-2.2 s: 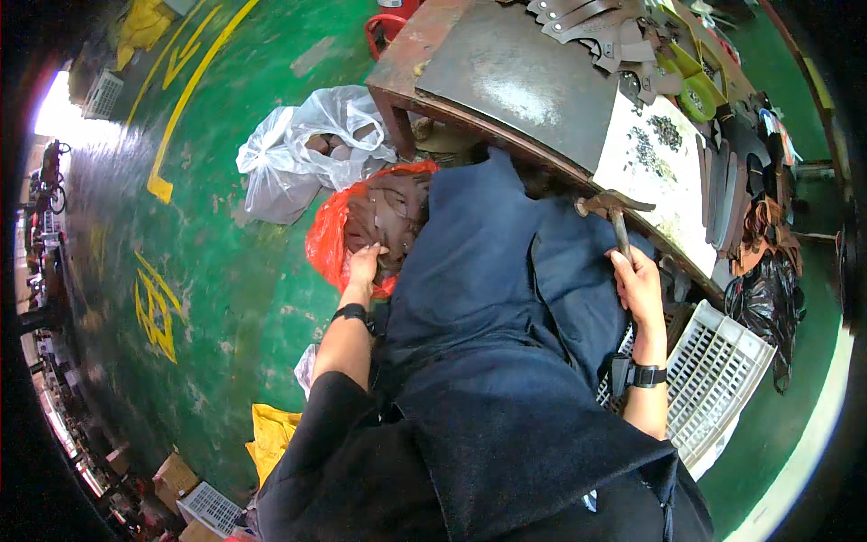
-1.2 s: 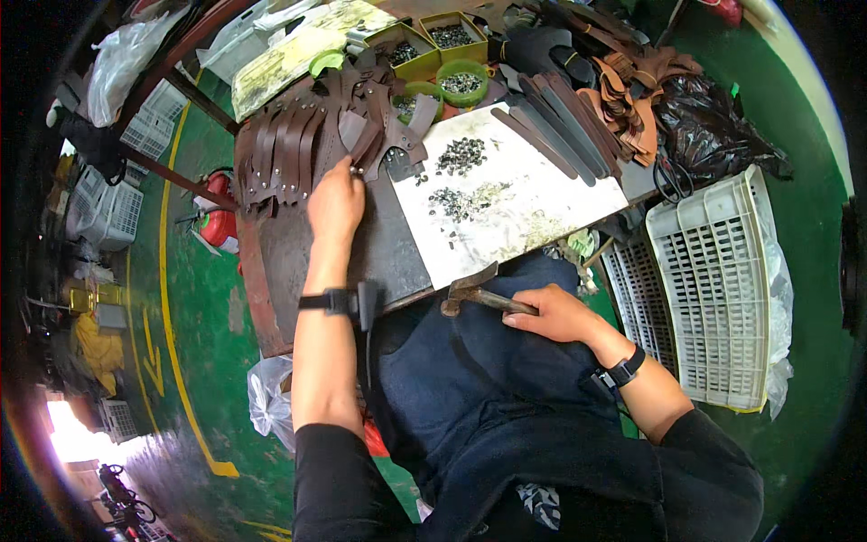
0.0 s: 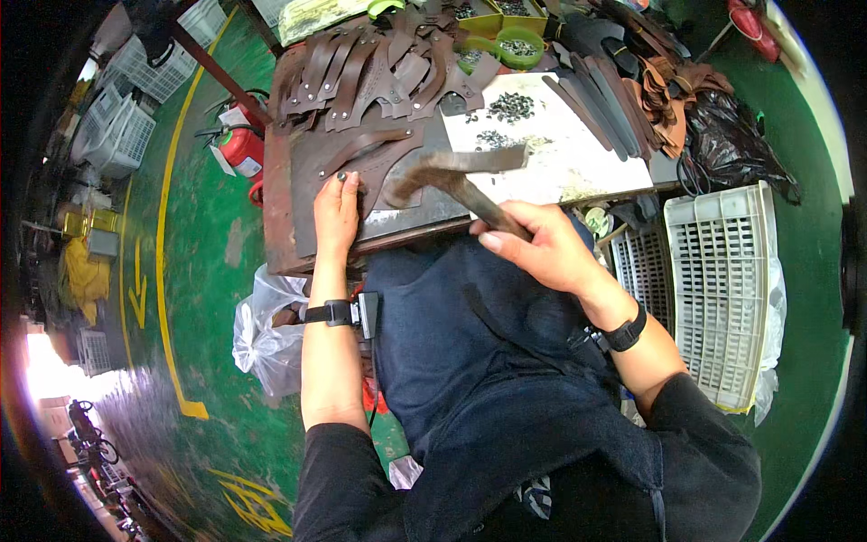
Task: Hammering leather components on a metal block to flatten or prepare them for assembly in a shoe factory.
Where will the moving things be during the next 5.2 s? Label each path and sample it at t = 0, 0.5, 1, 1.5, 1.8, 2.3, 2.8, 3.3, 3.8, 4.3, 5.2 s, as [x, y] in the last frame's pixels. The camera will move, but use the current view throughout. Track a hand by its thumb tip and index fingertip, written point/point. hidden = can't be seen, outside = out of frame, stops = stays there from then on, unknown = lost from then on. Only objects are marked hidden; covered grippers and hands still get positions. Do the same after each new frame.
metal hammer with wooden handle: [461, 187] [400, 140] [441, 115] [443, 99] [384, 36] [427, 134] [517, 229] [530, 218] [528, 225] [525, 241] [526, 229]
small metal punch: [341, 178] [340, 183] [345, 189] [352, 184] [351, 201] [352, 196] [306, 210] [295, 264] [288, 312] [302, 277] [337, 205]
brown leather sandal upper with strap: [377, 160] [377, 167] [376, 168] [384, 160] [372, 173] [378, 171] [333, 205] [371, 343] hidden hidden hidden
brown leather sandal upper with strap: hidden hidden hidden hidden hidden hidden hidden hidden hidden [437, 70] [382, 184]
left hand: [354, 175]/[355, 183] [358, 183]/[356, 187] [358, 187]/[355, 200] [365, 182]/[353, 197] [362, 195]/[356, 202] [364, 191]/[360, 197] [312, 210]/[311, 218] [363, 352]/[367, 350] [297, 312]/[301, 300] [437, 92]/[425, 72] [346, 203]/[348, 200]
right hand: [486, 242]/[482, 234] [418, 186]/[437, 195] [430, 208]/[409, 188] [451, 137]/[460, 142] [401, 99]/[410, 119] [460, 179]/[467, 200] [534, 257]/[544, 262] [548, 246]/[549, 254] [543, 255]/[548, 255] [544, 265]/[555, 268] [544, 259]/[552, 260]

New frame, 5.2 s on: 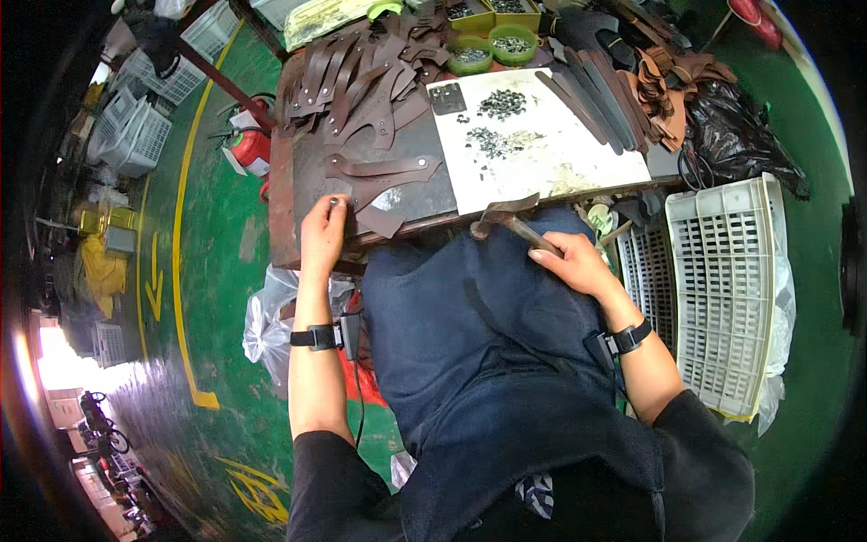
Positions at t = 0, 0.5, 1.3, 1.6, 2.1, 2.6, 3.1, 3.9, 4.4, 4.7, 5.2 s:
metal hammer with wooden handle: [516, 225] [510, 228] [499, 224] [498, 228] [421, 159] [398, 161] [398, 174] [360, 63] [486, 182] [524, 201] [539, 190]
small metal punch: [333, 203] [346, 163] [328, 196] [342, 192] [353, 194] [344, 198] [352, 200] [359, 215] [361, 203] [350, 209] [341, 354]
brown leather sandal upper with strap: [377, 183] [394, 156] [380, 184] [382, 183] [386, 187] [377, 188] [379, 186] [377, 186] [380, 184] [360, 204] [365, 332]
left hand: [342, 201]/[345, 198] [356, 158]/[365, 156] [343, 191]/[352, 196] [356, 191]/[359, 198] [366, 196]/[372, 198] [357, 197]/[365, 207] [366, 203]/[366, 211] [373, 209]/[367, 214] [373, 198]/[369, 202] [354, 215]/[344, 216] [351, 346]/[358, 342]
right hand: [534, 254]/[544, 256] [526, 256]/[537, 257] [517, 254]/[531, 258] [517, 258]/[530, 259] [443, 212]/[448, 211] [422, 208]/[447, 217] [396, 231]/[396, 207] [350, 142]/[364, 144] [506, 211]/[508, 229] [535, 231]/[534, 243] [553, 219]/[548, 230]

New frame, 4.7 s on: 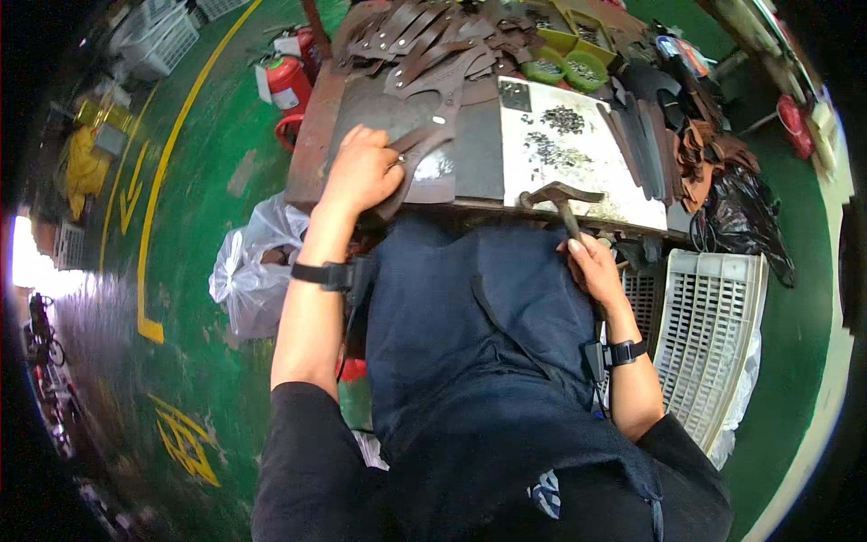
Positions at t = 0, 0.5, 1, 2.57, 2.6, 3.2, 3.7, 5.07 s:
metal hammer with wooden handle: [566, 213] [582, 208] [573, 215] [555, 221] [554, 220] [559, 127] [526, 115] [459, 26]
small metal punch: [398, 160] [320, 310] [304, 293] [389, 121] [395, 120] [416, 133] [408, 132] [422, 161]
brown leather sandal upper with strap: [410, 159] [352, 293] hidden hidden hidden hidden hidden hidden
brown leather sandal upper with strap: [444, 73] [444, 73] [444, 73] [452, 127] [454, 126] [449, 131] [450, 129] [429, 129]
left hand: [400, 168]/[387, 165] [334, 305]/[342, 302] [312, 293]/[318, 283] [406, 124]/[408, 123] [406, 121]/[409, 122] [427, 137]/[426, 141] [422, 135]/[421, 148] [433, 155]/[429, 157]
right hand: [570, 243]/[562, 253] [587, 237]/[576, 246] [577, 244]/[570, 252] [560, 255]/[562, 260] [558, 256]/[561, 261] [549, 185]/[540, 173] [532, 164]/[534, 185] [453, 84]/[454, 74]

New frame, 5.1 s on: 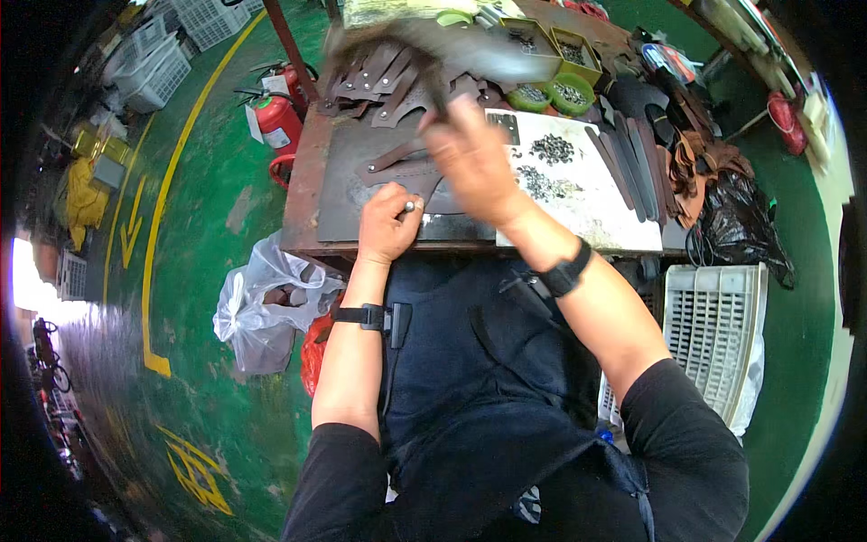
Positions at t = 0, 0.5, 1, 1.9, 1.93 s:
metal hammer with wooden handle: [431, 75] [555, 243] [571, 244] [608, 202] [617, 200]
small metal punch: [409, 207] [415, 169] [252, 292] hidden hidden
brown leather sandal upper with strap: [413, 176] [445, 173] [280, 257] [369, 339] [369, 339]
left hand: [420, 200]/[416, 202] [423, 171]/[415, 171] [266, 279]/[280, 276] [345, 356]/[356, 360] [346, 357]/[358, 360]
right hand: [429, 138]/[431, 124] [561, 275]/[553, 287] [577, 277]/[567, 283] [616, 240]/[615, 235] [622, 233]/[623, 227]

